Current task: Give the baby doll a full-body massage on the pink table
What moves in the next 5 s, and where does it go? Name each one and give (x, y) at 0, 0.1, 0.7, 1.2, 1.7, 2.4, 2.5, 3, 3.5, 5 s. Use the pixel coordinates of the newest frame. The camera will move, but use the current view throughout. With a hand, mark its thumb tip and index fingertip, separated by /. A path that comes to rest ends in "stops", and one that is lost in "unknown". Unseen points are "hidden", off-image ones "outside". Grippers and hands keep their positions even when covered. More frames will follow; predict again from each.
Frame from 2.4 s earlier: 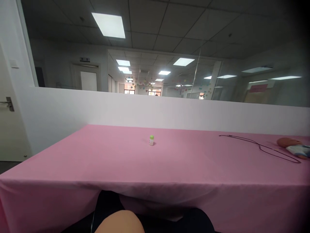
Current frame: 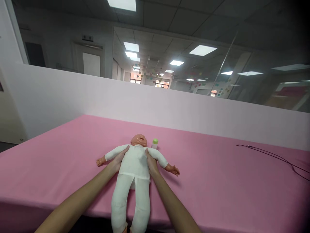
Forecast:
baby doll in white outfit: hidden hidden (135, 167) (136, 167) (136, 166) (136, 165) (137, 164) (138, 165) (134, 160) (134, 160)

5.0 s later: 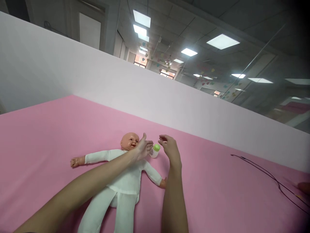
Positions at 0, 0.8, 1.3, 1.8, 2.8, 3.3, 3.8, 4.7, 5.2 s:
left hand: (145, 132)/(154, 141) (128, 119)/(140, 121) (127, 118)/(142, 120) (133, 135)/(127, 140) (133, 136)/(125, 141) (132, 150)/(133, 140) (131, 150)/(133, 135) (131, 146)/(132, 136) (101, 156)/(103, 150)
right hand: (159, 141)/(157, 139) (127, 139)/(133, 125) (132, 134)/(138, 123) (136, 136)/(134, 138) (136, 137)/(134, 139) (131, 151)/(134, 135) (132, 152)/(136, 134) (136, 147)/(137, 140) (150, 172)/(151, 168)

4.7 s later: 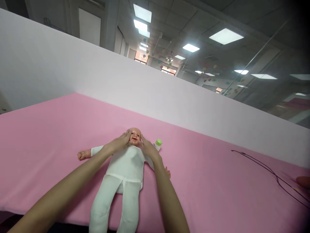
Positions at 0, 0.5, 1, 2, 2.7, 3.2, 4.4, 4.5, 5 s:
left hand: (134, 140)/(135, 132) (107, 150)/(108, 144) unknown
right hand: (138, 141)/(139, 135) (152, 165)/(153, 161) (162, 165)/(166, 169) (155, 155)/(158, 151) (149, 160)/(149, 155) (148, 165)/(145, 157) (149, 162)/(147, 151) (150, 160)/(149, 151) (149, 165)/(143, 155)

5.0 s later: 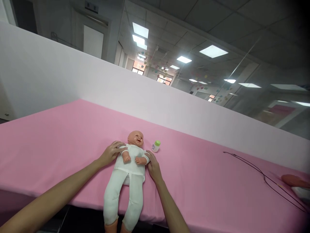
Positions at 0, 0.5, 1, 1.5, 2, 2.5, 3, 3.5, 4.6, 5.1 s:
left hand: (120, 150)/(128, 150) (118, 145)/(118, 147) (118, 149)/(127, 149) (117, 143)/(117, 144) (118, 147)/(122, 145) (118, 148)/(126, 148) (117, 143)/(116, 134) (107, 139)/(104, 133) (130, 142)/(137, 137) (152, 132)/(158, 141)
right hand: (149, 163)/(144, 154) (150, 156)/(151, 152) (150, 163)/(144, 154) (151, 155)/(152, 155) (151, 155)/(152, 153) (150, 162)/(147, 152) (151, 157)/(152, 151) (163, 157)/(167, 154) (157, 148)/(155, 146) (156, 145)/(156, 139)

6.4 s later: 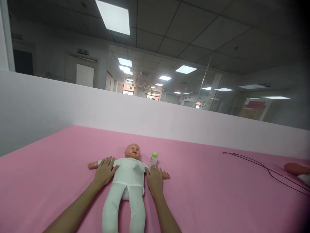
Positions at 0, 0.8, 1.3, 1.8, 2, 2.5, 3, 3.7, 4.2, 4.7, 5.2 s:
left hand: (117, 166)/(115, 160) (103, 167)/(95, 169) (106, 156)/(100, 150) (112, 154)/(112, 158) (111, 154)/(108, 155) (115, 158)/(115, 155) (113, 164)/(111, 161) (113, 166)/(113, 165) (115, 157)/(114, 163) (112, 170)/(111, 168) (116, 157)/(111, 165)
right hand: (146, 169)/(149, 167) (160, 169)/(166, 174) (156, 165)/(167, 164) (146, 168)/(149, 163) (143, 164)/(145, 161) (143, 162)/(144, 162) (142, 169)/(142, 165) (142, 170)/(141, 168) (141, 162)/(143, 171) (140, 171)/(139, 170) (142, 162)/(142, 170)

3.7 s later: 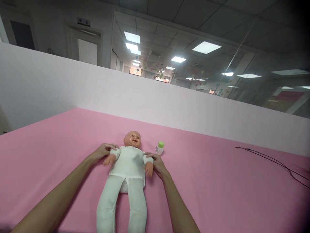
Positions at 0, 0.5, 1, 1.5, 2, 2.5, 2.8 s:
left hand: (115, 153)/(116, 151) (118, 143)/(116, 149) (114, 156)/(113, 155) (119, 143)/(114, 151) (114, 156)/(116, 154) (118, 144)/(117, 148) (115, 157)/(115, 156)
right hand: (146, 159)/(146, 157) (146, 151)/(147, 159) (145, 160)/(144, 159) (146, 151)/(147, 158) (145, 159)/(143, 158) (147, 152)/(146, 158) (144, 162)/(143, 161)

